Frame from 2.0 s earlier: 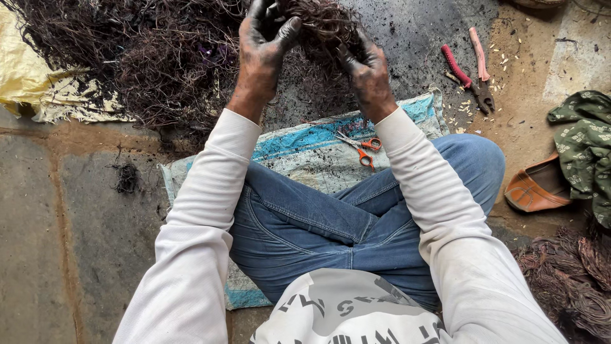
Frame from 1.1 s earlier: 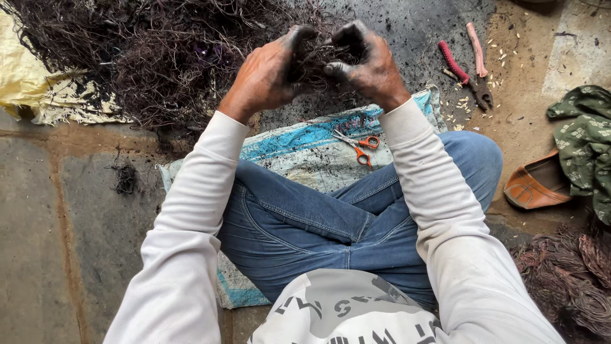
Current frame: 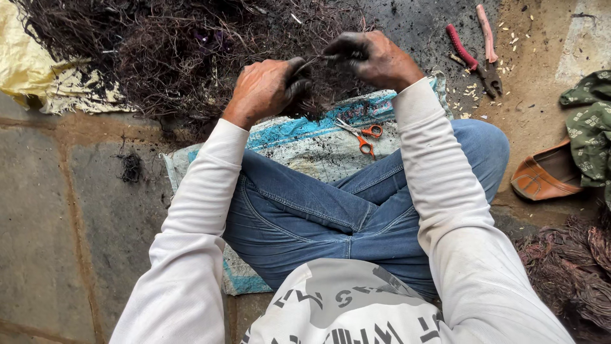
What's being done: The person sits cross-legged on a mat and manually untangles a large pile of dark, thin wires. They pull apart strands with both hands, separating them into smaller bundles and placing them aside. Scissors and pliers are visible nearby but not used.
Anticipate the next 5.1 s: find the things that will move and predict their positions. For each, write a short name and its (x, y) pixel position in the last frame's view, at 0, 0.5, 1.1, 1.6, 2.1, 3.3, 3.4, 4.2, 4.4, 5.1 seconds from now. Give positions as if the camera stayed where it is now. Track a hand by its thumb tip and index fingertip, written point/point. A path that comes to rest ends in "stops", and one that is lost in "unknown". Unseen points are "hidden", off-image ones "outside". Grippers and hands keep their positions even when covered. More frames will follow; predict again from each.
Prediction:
left hand: (308, 83)/(301, 74) (315, 62)/(312, 56) (316, 59)/(313, 59) (314, 64)/(312, 61) (315, 65)/(311, 62) (310, 58)/(308, 56) (310, 57)/(308, 54) (315, 57)/(316, 52) (313, 58)/(315, 57) (313, 57)/(312, 56)
right hand: (338, 66)/(326, 55) (327, 62)/(325, 49) (326, 46)/(330, 39) (328, 58)/(325, 45) (323, 53)/(332, 40) (332, 42)/(328, 43) (331, 41)/(325, 39) (325, 51)/(327, 49) (329, 44)/(329, 44) (325, 56)/(325, 48)

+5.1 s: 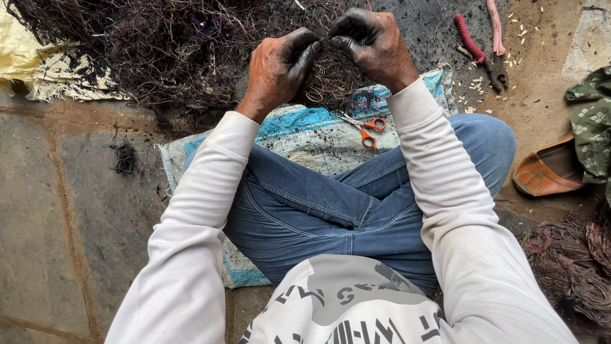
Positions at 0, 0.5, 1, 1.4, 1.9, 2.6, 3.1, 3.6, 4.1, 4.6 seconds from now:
tangled bundle of dark thin wires: (327, 76) (325, 77) (324, 76) (321, 81) (323, 78) (317, 69) (317, 68) (316, 68) (314, 69) (307, 71)
left hand: (318, 43)/(317, 42) (320, 46)/(319, 47) (314, 45)/(312, 47) (313, 45)/(313, 46) (310, 47)/(309, 54) (299, 39)/(302, 35) (296, 36)/(300, 34) (295, 36)/(297, 35) (295, 37)/(296, 36) (287, 37)/(293, 35)
right hand: (331, 42)/(331, 34) (357, 19)/(347, 27) (331, 44)/(331, 39) (328, 61)/(329, 28) (330, 44)/(345, 37) (360, 28)/(351, 18) (366, 16)/(363, 14) (347, 39)/(351, 25) (363, 22)/(366, 5) (343, 60)/(338, 31)

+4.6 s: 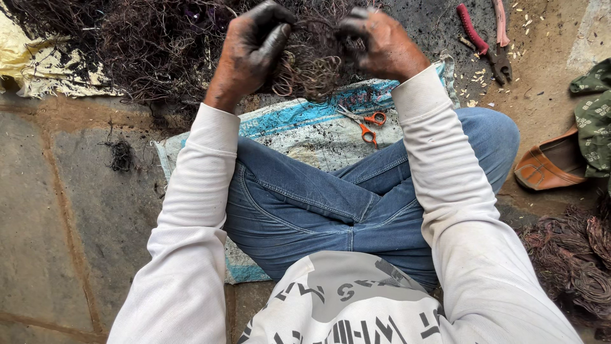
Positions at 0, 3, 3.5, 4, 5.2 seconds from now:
tangled bundle of dark thin wires: (308, 63) hidden (319, 41) (328, 42) (329, 65)
right hand: (345, 52)/(340, 21) outside (390, 5)/outside (424, 10)/outside (395, 18)/(392, 8)

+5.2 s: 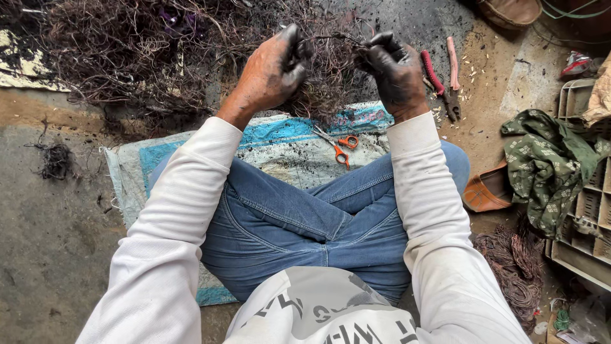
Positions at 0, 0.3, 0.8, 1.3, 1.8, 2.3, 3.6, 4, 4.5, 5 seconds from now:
tangled bundle of dark thin wires: (315, 81) (316, 81) (315, 90) (317, 86) (314, 98) (318, 95) (315, 98) (325, 100) (334, 97) (273, 48)
left hand: (303, 62)/(300, 46) (312, 47)/(310, 47) (315, 59)/(322, 51) (307, 55)/(317, 53) (315, 60)/(327, 48) (312, 63)/(322, 56) (315, 77)/(319, 24) (330, 73)/(330, 65) (332, 66)/(334, 64) (230, 43)/(226, 25)
right hand: (375, 50)/(373, 41) (358, 62)/(363, 46) (344, 60)/(344, 52) (364, 44)/(360, 50) (382, 45)/(376, 40) (368, 51)/(369, 48) (344, 71)/(348, 62) (341, 74)/(355, 52) (376, 40)/(378, 40) (383, 44)/(389, 33)

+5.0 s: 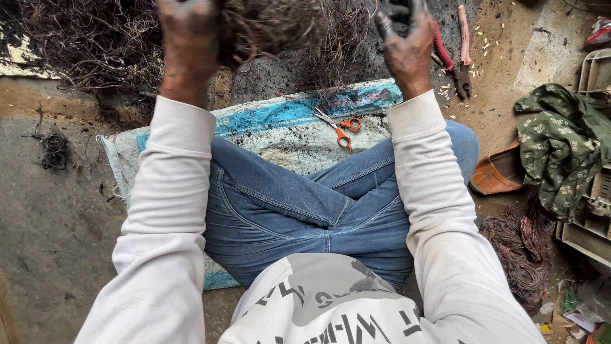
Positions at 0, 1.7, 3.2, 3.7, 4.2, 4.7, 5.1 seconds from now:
tangled bundle of dark thin wires: (267, 24) (241, 42) (349, 67) (350, 71) (351, 72) (352, 77) (347, 75)
left hand: (220, 19)/outside (196, 11)/outside (347, 36)/(349, 33) (343, 34)/(343, 33) (348, 39)/(349, 36) (351, 41)/(355, 36) (346, 38)/(343, 35)
right hand: (387, 17)/(394, 4) (260, 69)/(257, 54) (379, 18)/(381, 16) (359, 36)/(363, 26) (360, 32)/(359, 35) (371, 23)/(365, 31) (364, 30)/(361, 30)

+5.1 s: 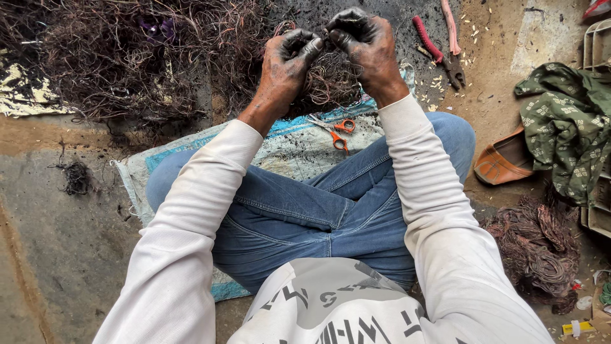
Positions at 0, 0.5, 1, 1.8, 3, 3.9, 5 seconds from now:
tangled bundle of dark thin wires: (325, 78) (328, 80) (322, 79) (323, 83) (322, 80) (315, 78) (308, 70)
left hand: (318, 43)/(316, 40) (320, 48)/(324, 43) (315, 46)/(315, 41) (319, 49)/(322, 45) (313, 50)/(316, 51) (309, 45)/(310, 44) (298, 34)/(299, 33)
right hand: (333, 34)/(330, 34) (346, 28)/(343, 24) (323, 44)/(332, 31) (337, 31)/(329, 35) (362, 22)/(363, 5) (348, 22)/(349, 22) (339, 43)/(348, 19)

